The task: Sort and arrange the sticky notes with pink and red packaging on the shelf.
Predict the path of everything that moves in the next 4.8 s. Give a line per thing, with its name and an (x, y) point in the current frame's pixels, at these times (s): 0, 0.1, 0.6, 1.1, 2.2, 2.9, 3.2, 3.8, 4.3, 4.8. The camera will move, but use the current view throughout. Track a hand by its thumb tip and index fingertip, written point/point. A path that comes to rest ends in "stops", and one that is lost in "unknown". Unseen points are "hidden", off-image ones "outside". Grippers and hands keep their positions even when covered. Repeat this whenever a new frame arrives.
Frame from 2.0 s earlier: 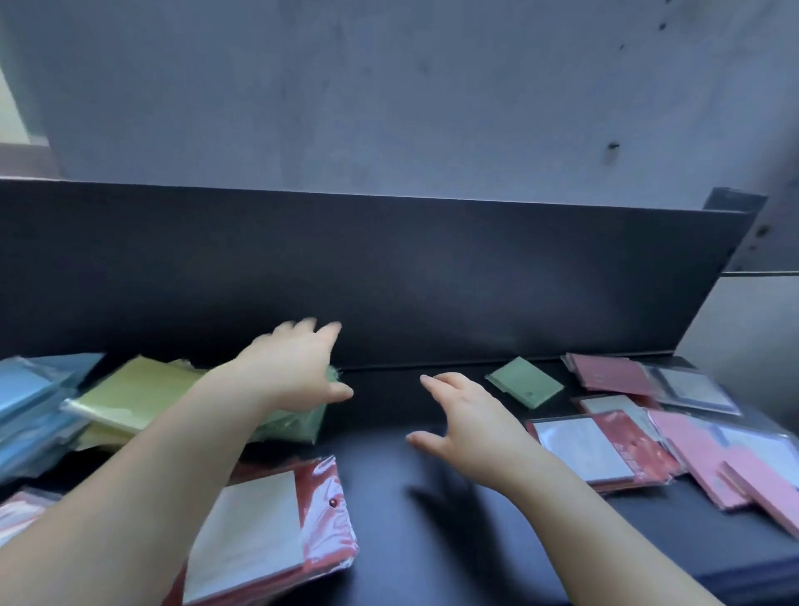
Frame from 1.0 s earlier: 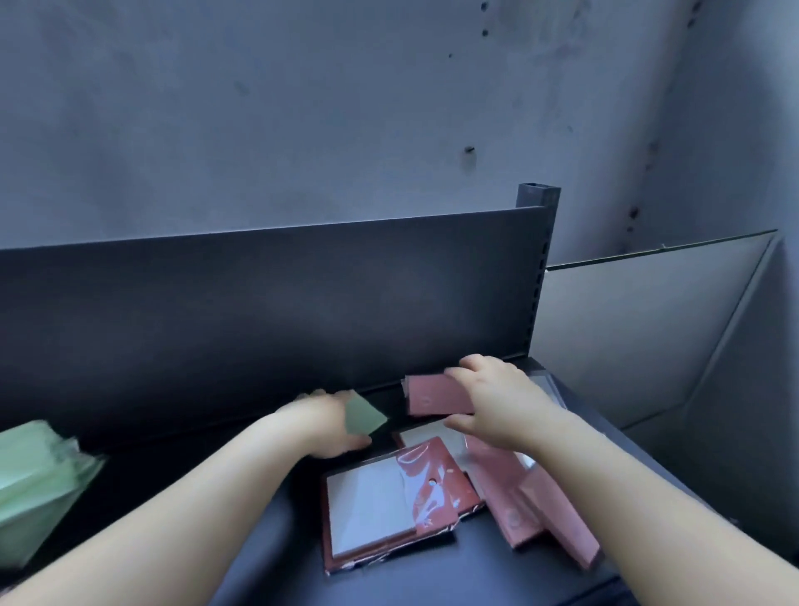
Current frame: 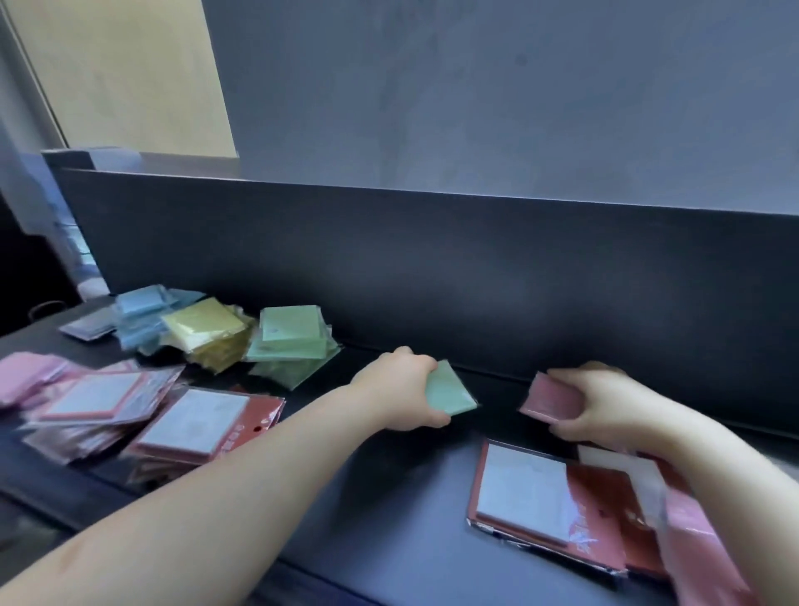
green sticky note pack: (443, 390) (420, 379) (319, 323) (283, 320) (292, 321) stops
large pink sticky note pack: (564, 401) (529, 393) (374, 369) (315, 362) outside outside stops
left hand: (451, 417)/(433, 367) (427, 406)/(411, 358) (312, 342)/(321, 304) (268, 339)/(279, 305) outside outside/(5, 315) outside/(57, 365) outside outside/(540, 512) (543, 558)/(562, 454)
right hand: (551, 430)/(543, 365) (512, 420)/(508, 355) (343, 381)/(365, 329) (274, 373)/(315, 343) outside outside/(44, 333) (13, 457)/(96, 397) outside outside outside/(797, 591)

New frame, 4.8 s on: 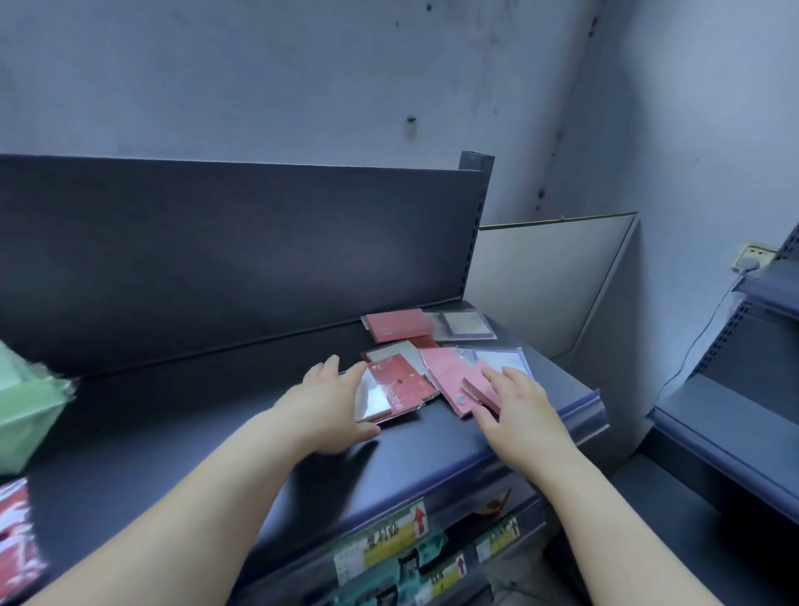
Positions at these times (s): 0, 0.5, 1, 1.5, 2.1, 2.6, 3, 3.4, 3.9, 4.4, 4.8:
white notes in red packaging: (375, 391) (352, 408) (223, 466) outside outside outside stops
narrow pink sticky note pack: (487, 390) (475, 390) (354, 421) (117, 524) (44, 522) outside hidden hidden hidden hidden hidden
left hand: (383, 428)/(364, 360) (367, 444)/(333, 421) (265, 516)/(201, 466) outside outside outside unknown
right hand: (473, 399)/(482, 358) (474, 401)/(468, 363) (348, 443)/(337, 393) (115, 564)/(89, 499) (27, 561)/(33, 485) outside unknown

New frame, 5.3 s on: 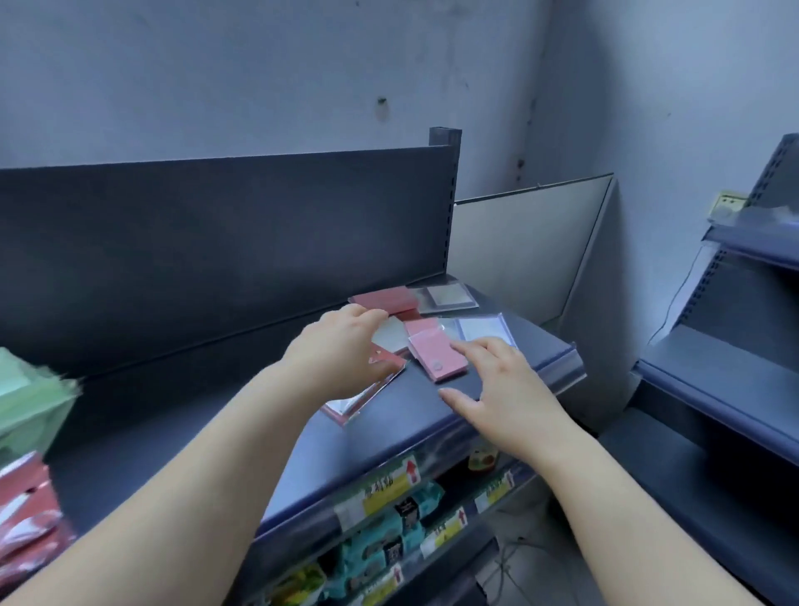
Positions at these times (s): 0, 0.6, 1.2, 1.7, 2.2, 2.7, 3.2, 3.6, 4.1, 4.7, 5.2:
large pink sticky note pack: (385, 301) (389, 301) (351, 304) (251, 352) outside hidden hidden hidden hidden outside outside
small pink sticky note pack: (438, 355) (428, 349) (435, 327) (360, 356) (141, 495) hidden hidden hidden hidden hidden hidden
left hand: (398, 359)/(385, 311) (396, 312)/(368, 295) (364, 314)/(330, 300) (223, 371)/(232, 356) outside unknown
right hand: (436, 383)/(446, 332) (417, 358)/(419, 321) (429, 329)/(420, 309) (358, 368)/(331, 324) (149, 520)/(96, 472) unknown

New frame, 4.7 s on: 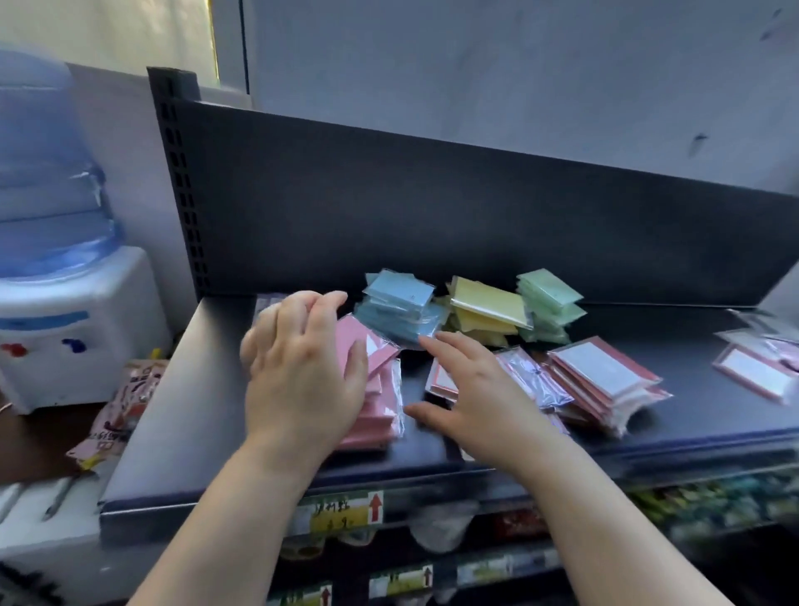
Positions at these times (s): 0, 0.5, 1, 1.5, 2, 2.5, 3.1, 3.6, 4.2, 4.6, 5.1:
large pink sticky note pack: (353, 346) (338, 355) stops
white notes in red packaging: (757, 371) (757, 371) (757, 371) (757, 371) (757, 371) (768, 370) (751, 357) (662, 355) (597, 364) stops
small pink sticky note pack: (798, 356) (798, 356) (798, 356) (798, 356) (798, 356) (793, 354) (795, 356) (745, 353) (623, 329) (538, 331) (400, 355)
left hand: (354, 344)/(334, 304) (593, 413)/(573, 373) outside outside outside/(767, 349) (794, 394)/(752, 370) (798, 386)/(734, 356) (707, 385)/(658, 347) (628, 374)/(579, 326) (514, 377)/(480, 344) (338, 408)/(291, 364)
right hand: (402, 401)/(416, 323) (629, 419)/(645, 361) outside outside outside (795, 366)/(777, 349) (796, 378)/(772, 344) (738, 374)/(719, 338) (613, 352)/(595, 313) (527, 356)/(505, 311) (394, 374)/(367, 330)

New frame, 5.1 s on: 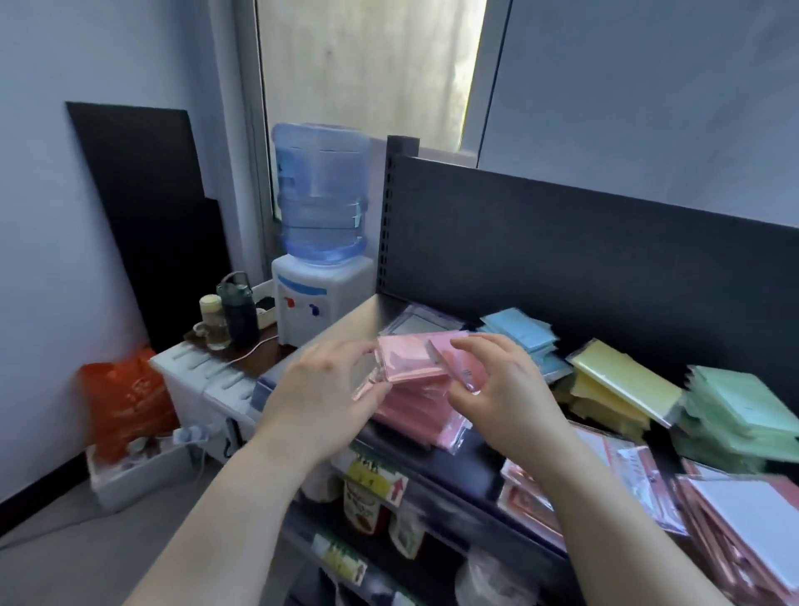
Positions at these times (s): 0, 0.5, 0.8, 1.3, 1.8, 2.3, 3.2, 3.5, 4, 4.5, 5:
small pink sticky note pack: (457, 362) (420, 345) stops
white notes in red packaging: outside outside outside outside outside outside outside outside outside (371, 531) (325, 367)
white notes in purple packaging: outside outside outside outside outside outside outside outside outside (590, 471) (438, 294)
left hand: (390, 379)/(376, 335) (384, 348)/(386, 311) (507, 399)/(509, 353) outside unknown
right hand: (450, 380)/(444, 336) (420, 349)/(446, 316) (559, 400)/(610, 368) outside unknown

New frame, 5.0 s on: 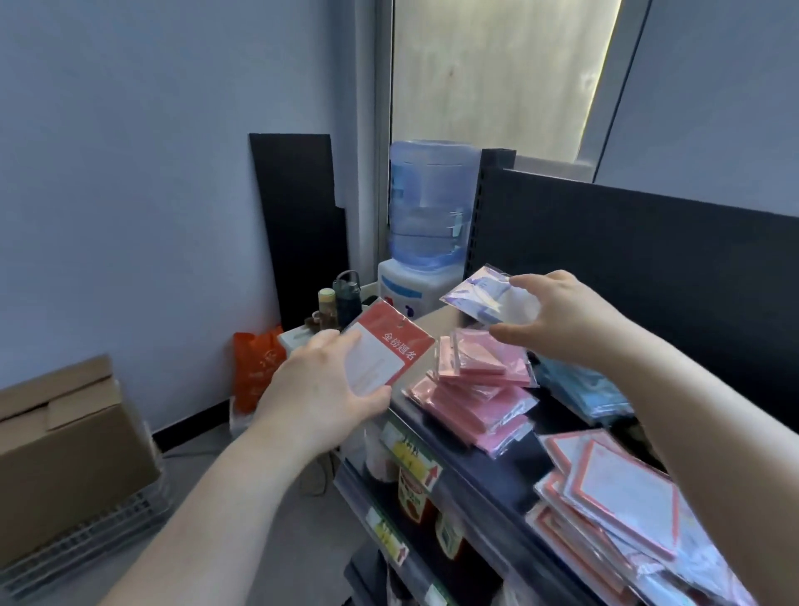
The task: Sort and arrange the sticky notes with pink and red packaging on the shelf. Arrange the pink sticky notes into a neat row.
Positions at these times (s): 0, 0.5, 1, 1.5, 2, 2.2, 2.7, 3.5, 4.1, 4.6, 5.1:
white notes in red packaging: (380, 350) (416, 303) (442, 294) (501, 312) outside outside outside outside stops
white notes in purple packaging: (496, 300) (484, 286) (474, 315) (477, 321) (481, 328) (481, 328) hidden hidden hidden hidden hidden
left hand: (393, 382)/(360, 319) (407, 308)/(400, 286) (418, 291)/(423, 266) (450, 305)/(478, 287) outside/(762, 550) outside outside unknown
right hand: (484, 328)/(503, 273) (473, 301)/(496, 271) (463, 330)/(492, 301) (511, 334)/(552, 294) outside outside outside unknown

